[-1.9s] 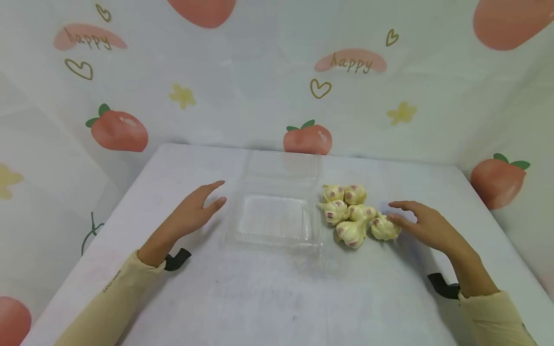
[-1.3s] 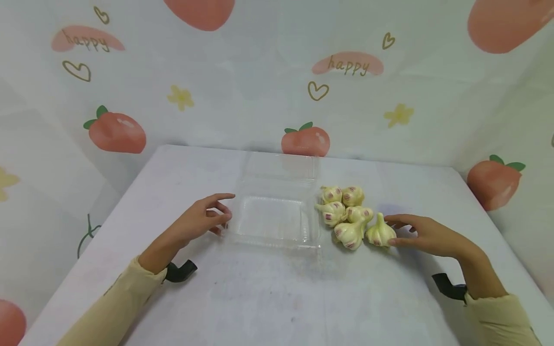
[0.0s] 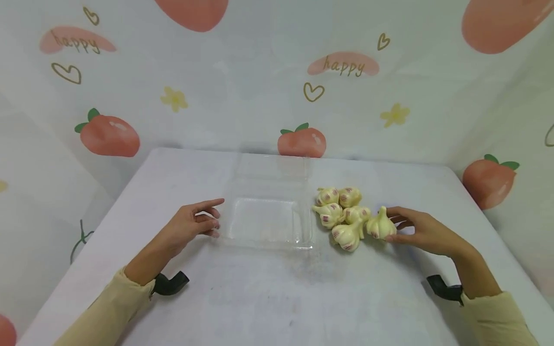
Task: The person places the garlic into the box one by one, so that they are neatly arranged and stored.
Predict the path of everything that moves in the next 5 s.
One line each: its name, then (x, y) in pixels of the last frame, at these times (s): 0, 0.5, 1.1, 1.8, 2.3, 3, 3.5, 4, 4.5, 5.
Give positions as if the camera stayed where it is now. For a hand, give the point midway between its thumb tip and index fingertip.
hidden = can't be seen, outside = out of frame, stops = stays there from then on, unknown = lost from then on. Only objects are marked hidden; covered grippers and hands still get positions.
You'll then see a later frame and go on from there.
garlic bulb: (381, 226) (384, 220) (389, 213) (369, 204) (350, 200) (307, 190) (284, 191) (265, 194) (253, 196) (248, 197)
right hand: (383, 228) (387, 222) (392, 214) (371, 206) (352, 201) (307, 191) (283, 191) (264, 195) (251, 196) (245, 197)

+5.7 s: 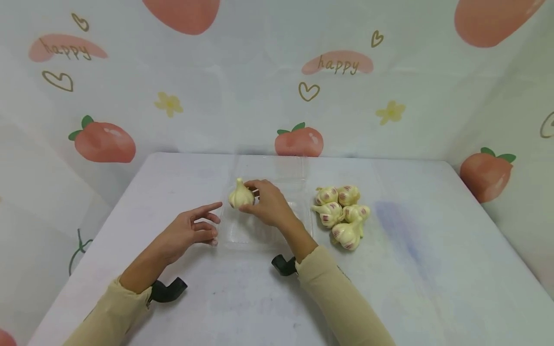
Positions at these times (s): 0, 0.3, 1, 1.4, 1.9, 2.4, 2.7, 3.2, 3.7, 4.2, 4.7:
right hand: (238, 197) (238, 202) (241, 201) (242, 201) (258, 200) (302, 198) (326, 199) (351, 209) (357, 222) (355, 231) (349, 230)

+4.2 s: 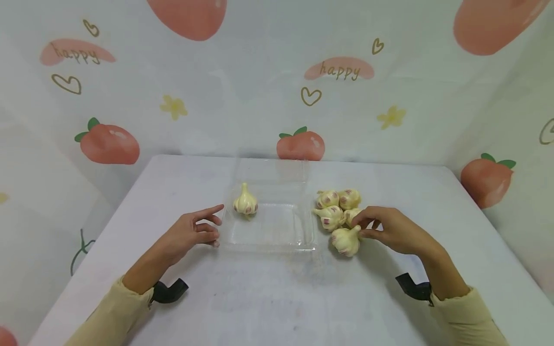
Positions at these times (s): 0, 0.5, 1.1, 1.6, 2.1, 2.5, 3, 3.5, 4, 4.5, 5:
garlic bulb: (346, 241) (347, 238) (341, 241) (338, 240) (339, 246) (338, 247) (336, 249) (337, 234) (341, 224) (347, 212) (351, 197)
right hand: (355, 233) (350, 232) (342, 245) (338, 244) (342, 250) (340, 251) (338, 253) (341, 242) (344, 231) (353, 218) (357, 202)

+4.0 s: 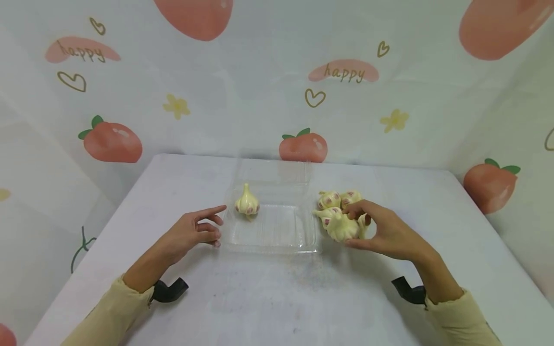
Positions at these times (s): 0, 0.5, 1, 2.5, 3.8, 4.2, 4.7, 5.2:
garlic bulb: (343, 227) (349, 215) (353, 200) (330, 196) (286, 200) (277, 200) (272, 204) (272, 206)
right hand: (346, 234) (354, 221) (359, 205) (333, 200) (287, 203) (276, 202) (270, 206) (270, 207)

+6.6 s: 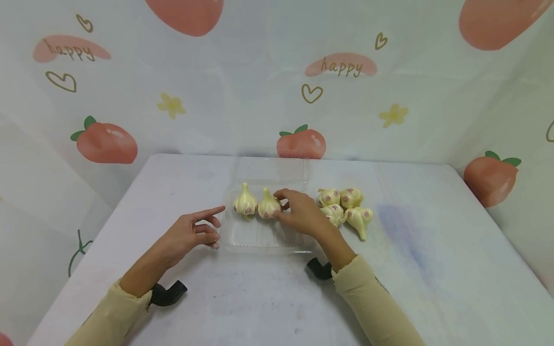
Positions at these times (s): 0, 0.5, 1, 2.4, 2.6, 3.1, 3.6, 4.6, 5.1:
right hand: (271, 208) (270, 207) (272, 208) (299, 203) (316, 204) (356, 208) (361, 210) (362, 219) (364, 222)

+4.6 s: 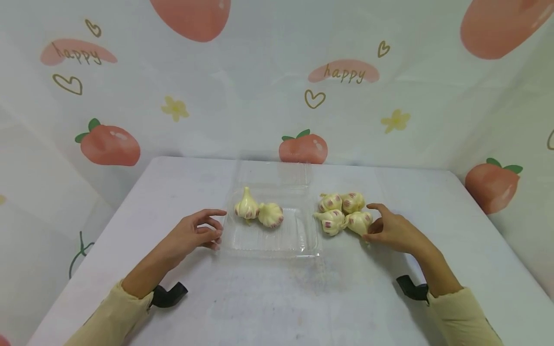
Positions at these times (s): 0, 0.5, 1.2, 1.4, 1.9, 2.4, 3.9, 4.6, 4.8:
garlic bulb: (359, 223) (359, 222) (367, 222) (371, 220) (375, 224) (364, 227) stops
right hand: (363, 224) (366, 227) (379, 210) (382, 208) (375, 212) (366, 225) (365, 237) stops

